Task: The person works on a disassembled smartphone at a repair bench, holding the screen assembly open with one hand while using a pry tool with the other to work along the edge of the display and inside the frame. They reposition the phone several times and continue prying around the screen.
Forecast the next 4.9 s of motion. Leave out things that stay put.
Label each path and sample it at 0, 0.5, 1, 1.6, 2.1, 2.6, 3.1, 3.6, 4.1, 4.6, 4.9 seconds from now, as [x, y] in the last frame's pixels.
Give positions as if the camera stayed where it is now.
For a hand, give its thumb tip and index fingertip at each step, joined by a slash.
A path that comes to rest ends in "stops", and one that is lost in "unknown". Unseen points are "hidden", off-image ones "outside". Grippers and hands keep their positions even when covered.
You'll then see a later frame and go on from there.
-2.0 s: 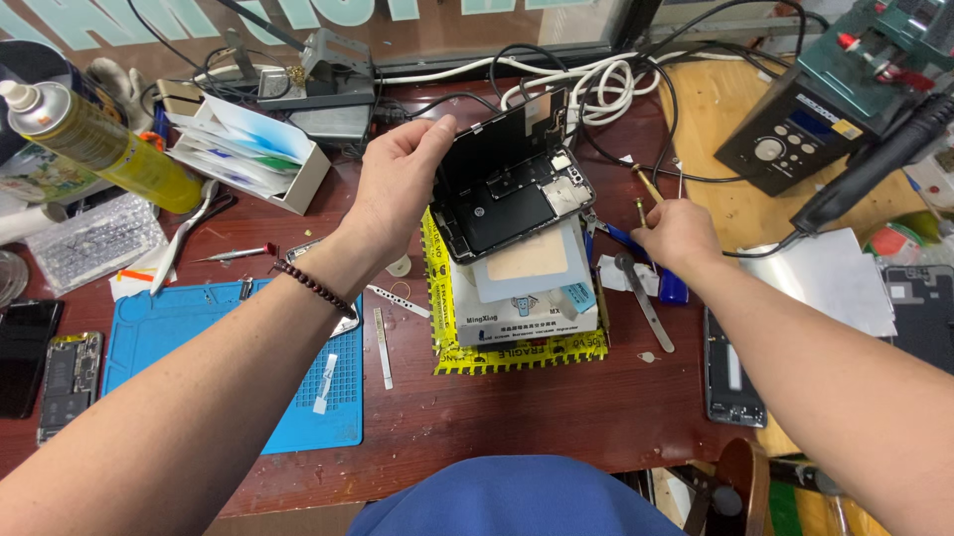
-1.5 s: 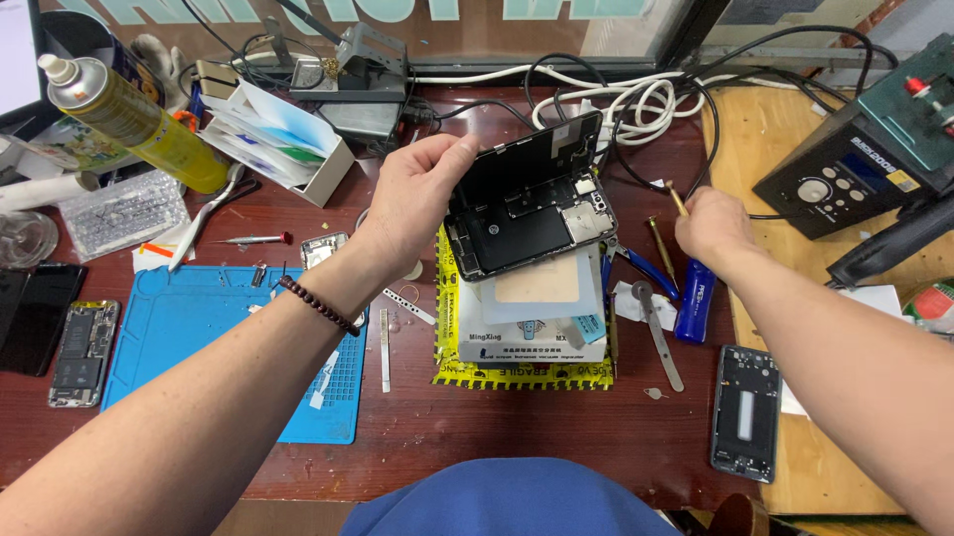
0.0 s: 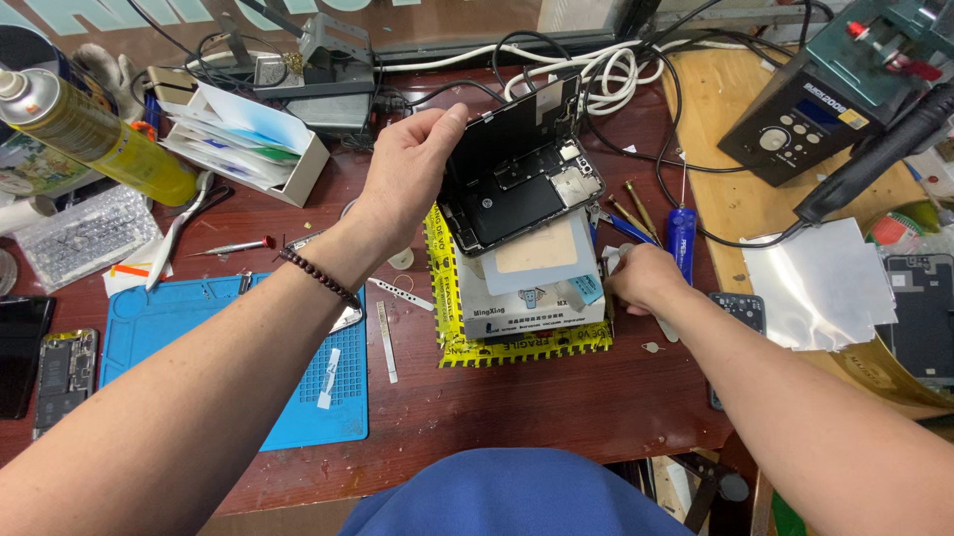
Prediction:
gold screwdriver with purple cap: [610, 298] [683, 206] [562, 175] [548, 178] [557, 57] [518, 36] [514, 40] [515, 40] [515, 41] [517, 40] [563, 71]
left hand: [461, 112]/[472, 143] [466, 106]/[472, 145] [455, 121]/[485, 121] [464, 121]/[489, 119] [477, 125]/[486, 122] [484, 121]/[483, 120] [483, 121]/[478, 124] [485, 122]/[478, 125] [483, 122]/[476, 127] [482, 124]/[472, 120] [482, 121]/[489, 128]
right hand: [601, 287]/[615, 282] [684, 199]/[695, 181] [559, 171]/[604, 100] [542, 184]/[578, 113] [569, 59]/outside [523, 37]/outside [519, 48]/outside [518, 50]/outside [517, 50]/outside [520, 45]/outside [562, 88]/outside

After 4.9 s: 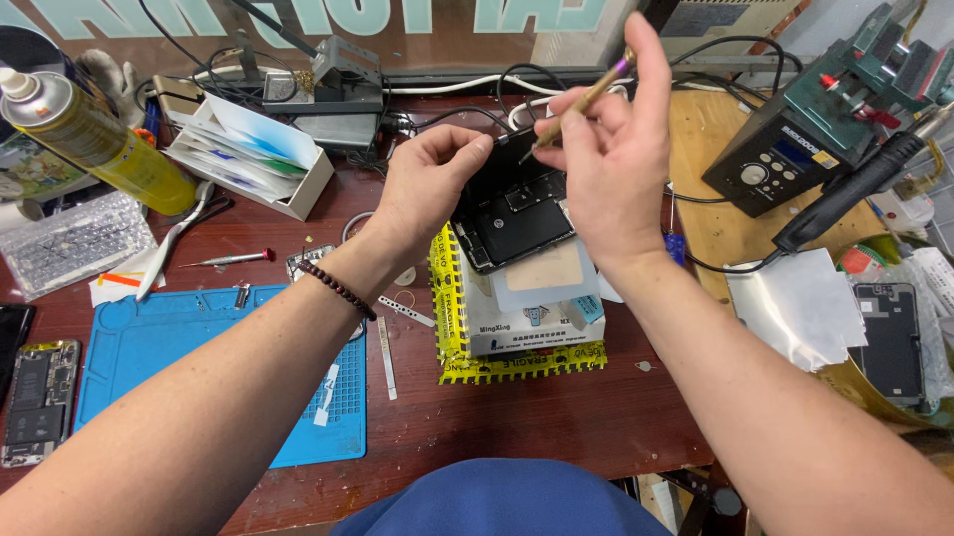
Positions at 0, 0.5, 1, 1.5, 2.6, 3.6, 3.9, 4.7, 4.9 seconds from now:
gold screwdriver with purple cap: [581, 103] [562, 160] [561, 162] [558, 164] [539, 166] [533, 169] [532, 167] [530, 165] [537, 161]
left hand: [485, 144]/[491, 151] [472, 178]/[492, 144] [469, 179]/[491, 143] [470, 179]/[492, 144] [473, 179]/[496, 144] stops
right hand: [565, 117]/[634, 35] [550, 173]/[596, 102] [548, 177]/[590, 105] [547, 177]/[587, 106] [536, 185]/[546, 118] [525, 191]/[528, 134] [529, 182]/[525, 133] [527, 178]/[522, 131] [540, 169]/[548, 111]

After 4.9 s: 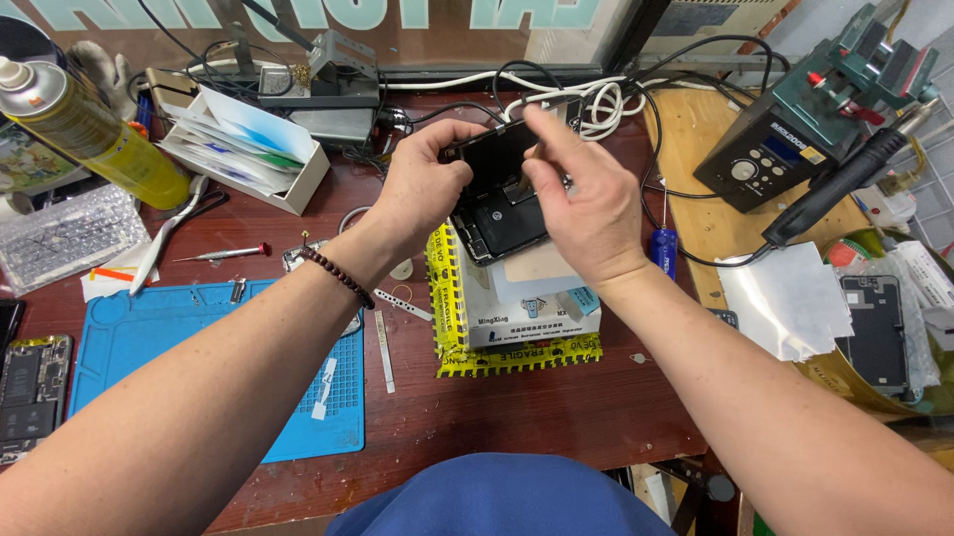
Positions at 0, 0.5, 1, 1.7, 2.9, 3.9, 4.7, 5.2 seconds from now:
opened black smartphone: [502, 182] [505, 181] [504, 181] [500, 181] [491, 181] [505, 181] [514, 184] [521, 171]
gold screwdriver with purple cap: [534, 155] [563, 204] [522, 217] [524, 222] [607, 321] stops
small white wipe: hidden hidden hidden hidden [586, 276] [600, 215] [522, 218] [481, 221]
left hand: [476, 172]/[495, 140] [439, 102]/[476, 130] [429, 100]/[468, 128] [446, 123]/[468, 133] [420, 121]/[448, 144] [443, 125]/[475, 141] [464, 126]/[489, 154] [467, 131]/[486, 160]
right hand: [536, 163]/[544, 105] [549, 216]/[552, 183] [499, 228]/[519, 209] [498, 228]/[518, 183] [606, 276]/[602, 273] [604, 215]/[607, 201] [532, 214]/[531, 207] [493, 213]/[483, 209]

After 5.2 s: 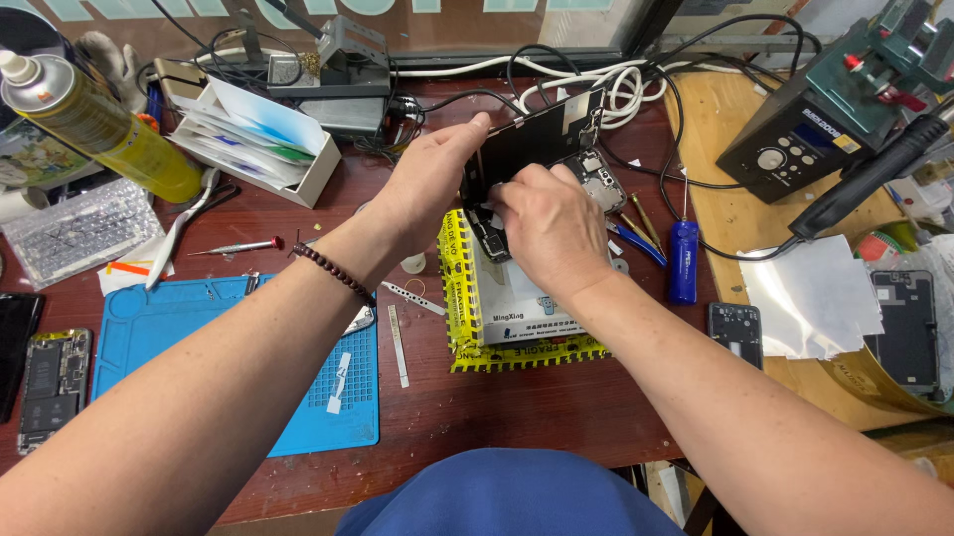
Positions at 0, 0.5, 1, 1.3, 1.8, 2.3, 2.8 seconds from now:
opened black smartphone: [537, 161] [538, 171] [538, 168] [529, 170] stops
small white wipe: [495, 213] [529, 237] [473, 272] [531, 210] [544, 201] [535, 204] [547, 164]
left hand: [480, 120]/[500, 150] [481, 116]/[509, 140] [476, 112]/[506, 138] [470, 111]/[497, 133] [466, 115]/[493, 139] stops
right hand: [507, 204]/[496, 200] [545, 230]/[533, 221] [498, 264]/[486, 256] [532, 217]/[533, 205] [549, 206]/[548, 200] [543, 212]/[540, 203] [552, 168]/[552, 162]

